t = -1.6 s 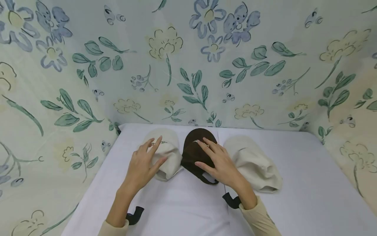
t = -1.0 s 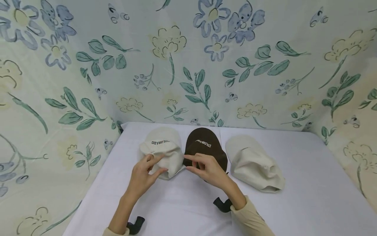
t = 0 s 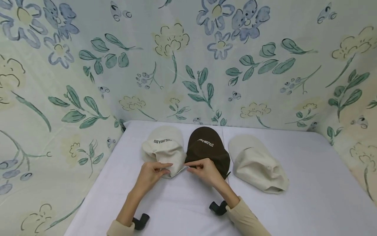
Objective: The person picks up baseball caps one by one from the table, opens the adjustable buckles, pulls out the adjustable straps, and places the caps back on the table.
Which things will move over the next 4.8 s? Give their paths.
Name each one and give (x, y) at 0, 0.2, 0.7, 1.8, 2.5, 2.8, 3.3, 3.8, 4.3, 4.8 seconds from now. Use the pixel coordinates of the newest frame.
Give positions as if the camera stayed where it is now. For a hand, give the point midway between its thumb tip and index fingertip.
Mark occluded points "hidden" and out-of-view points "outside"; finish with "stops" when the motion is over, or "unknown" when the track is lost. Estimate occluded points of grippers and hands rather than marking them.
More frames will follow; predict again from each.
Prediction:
left hand: (173, 170) (173, 170) (173, 171) (175, 162) (175, 151) (175, 149) (173, 146) (177, 141) (186, 152) (192, 151)
right hand: (189, 168) (190, 168) (192, 170) (190, 166) (192, 163) (195, 159) (198, 152) (201, 144) (203, 139) (206, 138)

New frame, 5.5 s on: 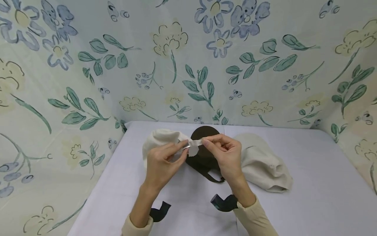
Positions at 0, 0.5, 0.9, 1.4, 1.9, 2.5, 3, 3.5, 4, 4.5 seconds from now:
white Colorado baseball cap: (165, 145) (164, 145) (164, 144) (164, 145) (170, 162) (172, 166) (185, 178) (185, 175) (182, 176) (182, 175)
left hand: (190, 147) (191, 146) (189, 147) (179, 144) (179, 146) (178, 152) (182, 152) (183, 151) (183, 158) (182, 158)
right hand: (206, 141) (206, 144) (207, 141) (200, 140) (192, 149) (192, 153) (199, 153) (193, 156) (186, 167) (186, 169)

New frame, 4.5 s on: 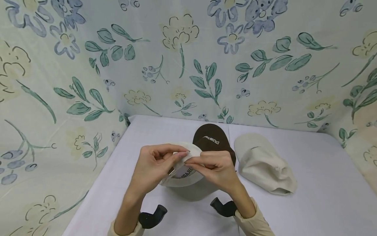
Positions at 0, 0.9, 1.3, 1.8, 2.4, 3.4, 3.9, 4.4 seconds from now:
left hand: (189, 156) (186, 154) (187, 157) (178, 149) (169, 141) (144, 132) (147, 132) (154, 133)
right hand: (191, 166) (193, 163) (194, 162) (195, 162) (198, 157) (203, 157) (203, 155) (205, 153)

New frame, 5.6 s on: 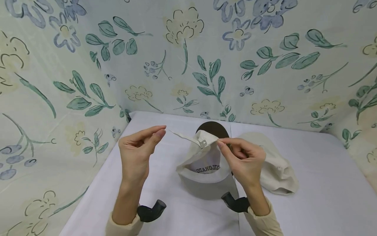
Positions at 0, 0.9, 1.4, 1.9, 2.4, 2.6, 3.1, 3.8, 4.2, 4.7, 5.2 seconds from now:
white Colorado baseball cap: (206, 167) (216, 162) (215, 162) (212, 163) (208, 164) (208, 164) (203, 167) (197, 160) (199, 160) (200, 166) (204, 164)
left hand: (166, 131) (196, 137) (208, 142) (208, 143) (205, 144) (205, 145) (200, 142) (199, 140) (201, 142) (201, 144) (205, 145)
right hand: (223, 143) (237, 136) (236, 136) (229, 139) (225, 142) (225, 142) (222, 143) (212, 143) (212, 143) (214, 145) (219, 144)

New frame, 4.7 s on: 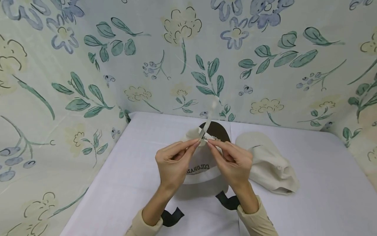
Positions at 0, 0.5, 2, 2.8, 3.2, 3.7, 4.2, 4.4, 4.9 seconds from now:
white Colorado baseball cap: (200, 165) (204, 163) (210, 164) (209, 163) (208, 164) (208, 164) (208, 164) (207, 164) (201, 164)
left hand: (200, 143) (204, 145) (208, 152) (195, 155) (191, 153) (192, 159) (194, 164) (193, 159) (185, 143)
right hand: (213, 145) (218, 143) (231, 135) (233, 132) (233, 132) (234, 132) (230, 134) (229, 136) (223, 142)

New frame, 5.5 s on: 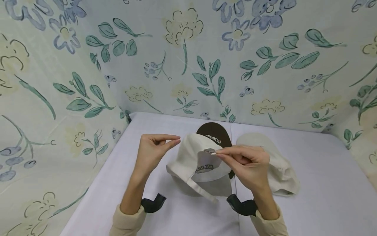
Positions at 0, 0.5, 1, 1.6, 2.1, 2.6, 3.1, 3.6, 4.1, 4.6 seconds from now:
white Colorado baseball cap: (199, 167) (198, 169) (198, 170) (199, 172) (195, 171) (184, 173) (184, 172) (183, 171) (182, 168) (174, 157)
left hand: (182, 141) (183, 140) (184, 142) (186, 143) (185, 144) (185, 147) (183, 145) (182, 144) (179, 141) (169, 133)
right hand: (222, 156) (225, 166) (227, 175) (225, 184) (221, 194) (206, 159) (197, 154) (194, 152) (192, 148) (182, 137)

